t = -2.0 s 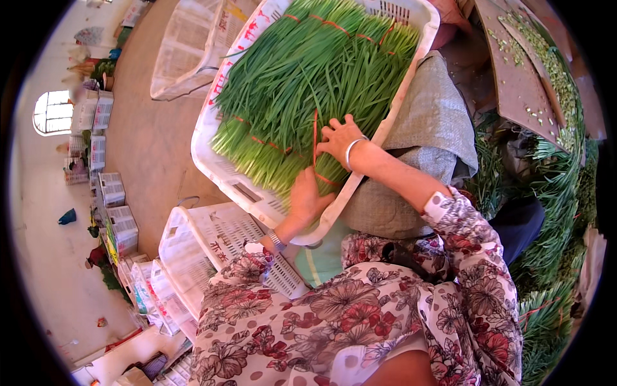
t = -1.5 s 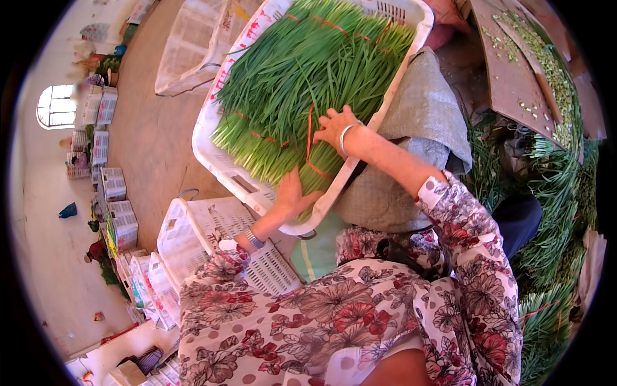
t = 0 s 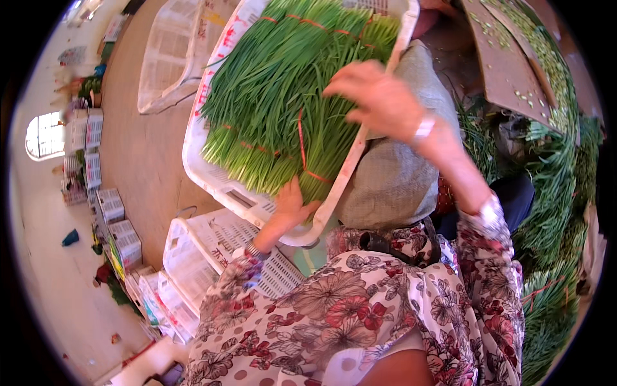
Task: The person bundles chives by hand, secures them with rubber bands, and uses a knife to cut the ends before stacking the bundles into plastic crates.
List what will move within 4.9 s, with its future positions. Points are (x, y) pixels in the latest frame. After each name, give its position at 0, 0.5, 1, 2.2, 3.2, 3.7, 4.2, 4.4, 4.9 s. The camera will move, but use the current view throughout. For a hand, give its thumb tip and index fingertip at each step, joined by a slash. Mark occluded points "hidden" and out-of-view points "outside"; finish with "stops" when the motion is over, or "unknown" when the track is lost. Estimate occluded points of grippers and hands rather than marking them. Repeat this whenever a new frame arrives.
chive bundle with pale stems and red tie: hidden (490, 320) (490, 320) (484, 319) (484, 276) stops
left hand: (316, 203)/(293, 176) (386, 148)/(395, 136) (468, 166)/(476, 165) (492, 178)/(495, 175) (510, 173)/(511, 171) (573, 149)/(571, 147) (572, 112)/(570, 108) (576, 117)/(574, 110) (555, 63)/(552, 62)
right hand: (364, 114)/(341, 93) (506, 270)/(510, 270) (449, 261)/(458, 273) (480, 311)/(480, 307) (464, 283)/(474, 285) (468, 362)/(467, 374) (461, 362)/(464, 376) (456, 364)/(462, 377) (462, 365)/(473, 374)

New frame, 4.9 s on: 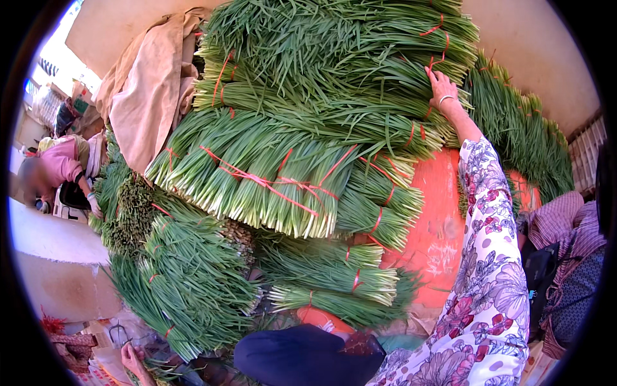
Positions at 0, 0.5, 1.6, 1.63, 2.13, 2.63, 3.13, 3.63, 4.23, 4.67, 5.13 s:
thick chive bundle with long red tie: (413, 85) (401, 91) outside outside outside hidden outside (342, 273) outside stops
thick-stemmed chive bundle with red tie: (149, 309) (149, 309) (149, 309) (149, 309) (149, 309) (149, 309) (149, 309) (149, 309) (149, 309) (152, 294) (159, 292)
left hand: (127, 344)/(129, 341) (130, 330)/(130, 325) unknown
right hand: (433, 100)/(426, 67) (420, 106)/(418, 82) outside outside unknown

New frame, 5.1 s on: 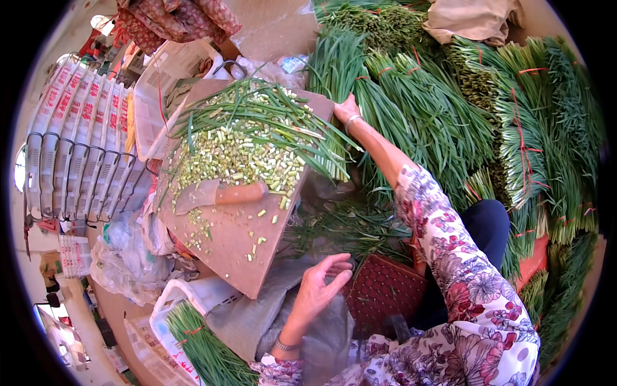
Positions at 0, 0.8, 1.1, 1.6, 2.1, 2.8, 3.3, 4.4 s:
thick-stemmed chive bundle with red tie: (335, 92) (397, 302) (188, 361) (177, 299) (188, 291) (192, 285) (187, 293) (189, 280)
wooden-handled knife: (217, 195) (217, 195) (217, 195) (221, 189) (214, 193) (241, 249) (245, 255) (253, 243)
left hand: (350, 273)/(347, 256) (365, 300)/(325, 264) outside/(94, 346) (197, 270)/(161, 230) (248, 252)/(196, 204) (254, 243)/(208, 194) (235, 236)/(222, 221) (245, 230)/(214, 205)
right hand: (324, 104)/(352, 93) (449, 255)/(401, 248) outside/(259, 369) (248, 182)/(238, 171) (256, 209)/(257, 180) (297, 270)/(299, 252) (303, 276)/(303, 254) (303, 273)/(308, 256)

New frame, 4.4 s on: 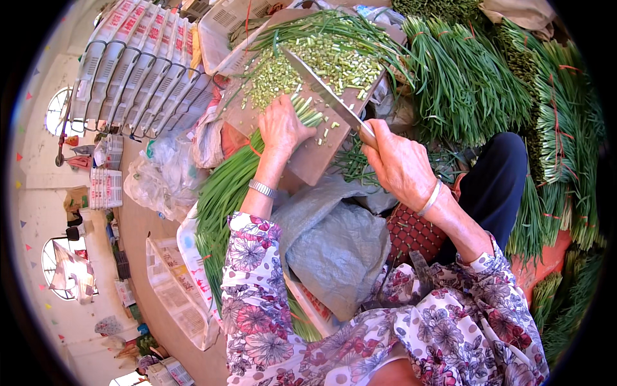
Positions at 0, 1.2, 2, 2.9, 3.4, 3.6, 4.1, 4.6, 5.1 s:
thick-stemmed chive bundle with red tie: (243, 169) (243, 177) (242, 172) (239, 182) (244, 184) (252, 176) (228, 206) (218, 224) (213, 207)
wooden-handled knife: (335, 103) (326, 113) (331, 112) (326, 91) (317, 71) stops
left hand: (309, 130)/(285, 102) (314, 128)/(291, 108) (313, 126)/(289, 103) (311, 127)/(283, 99) (274, 195)/(289, 186) (245, 184)/(271, 169) (204, 224)/(211, 199) (195, 248)/(197, 220) (234, 221)/(231, 193)
right hand: (368, 151)/(375, 133) (356, 142)/(364, 130) (360, 150)/(369, 136) (338, 104)/(337, 95) (272, 155)/(236, 136) (281, 169)/(242, 153) (333, 161)/(328, 149) (346, 184)/(355, 181) (345, 195)/(337, 102)

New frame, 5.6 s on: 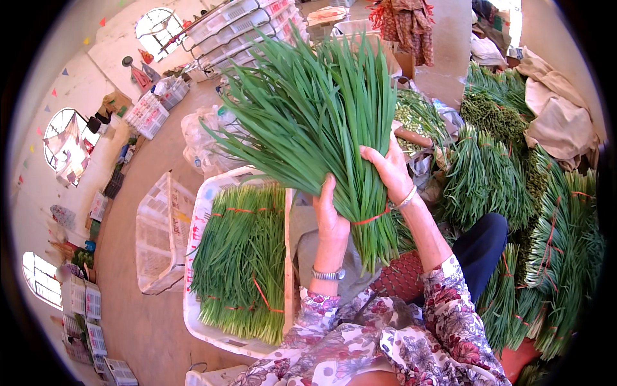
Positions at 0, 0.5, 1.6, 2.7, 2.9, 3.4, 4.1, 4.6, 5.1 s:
chive bundle with red tie: (274, 287) (274, 287) (274, 287) (274, 287) (274, 287) (284, 278) (270, 272) (240, 204) (223, 255)
thick-stemmed chive bundle with red tie: (339, 150) (414, 167) (361, 233) (255, 277) (252, 273) (248, 274) (170, 276) (272, 273) (290, 285)
left hand: (326, 176)/(326, 162) (416, 192)/(403, 145) (326, 233)/(347, 223) (300, 313)/(282, 308) (254, 308)/(232, 300) (251, 308)/(234, 295) (170, 292)/(170, 286) (269, 303)/(258, 287) (301, 312)/(275, 299)
right hand: (361, 147)/(371, 125) (420, 181)/(405, 173) (362, 228)/(328, 217) (270, 296)/(240, 304) (263, 294)/(239, 301) (301, 304)/(280, 314) (285, 282)/(257, 292) (256, 187)/(213, 167) (232, 263)/(205, 271)

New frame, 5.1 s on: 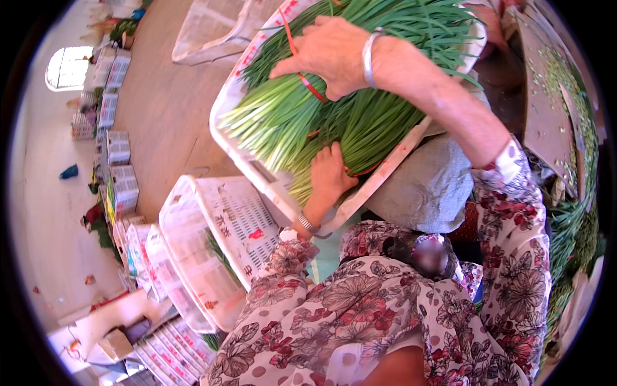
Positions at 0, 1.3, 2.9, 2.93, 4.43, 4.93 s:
chive bundle with red tie: (333, 72) (318, 110) (332, 120) (332, 120) hidden hidden
long-leaved chive bundle with red tie: hidden hidden hidden hidden (541, 212) (566, 235)
left hand: (352, 178)/(337, 146) (299, 151)/(287, 120) (307, 164)/(288, 137) (304, 160)/(283, 134) (421, 28)/(405, 11) (565, 138)/(564, 108)
right hand: (333, 88)/(283, 77) (354, 180)/(315, 167) (388, 65)/(378, 49) (401, 60)/(391, 43) (560, 194)/(564, 216) (569, 232)/(580, 244)

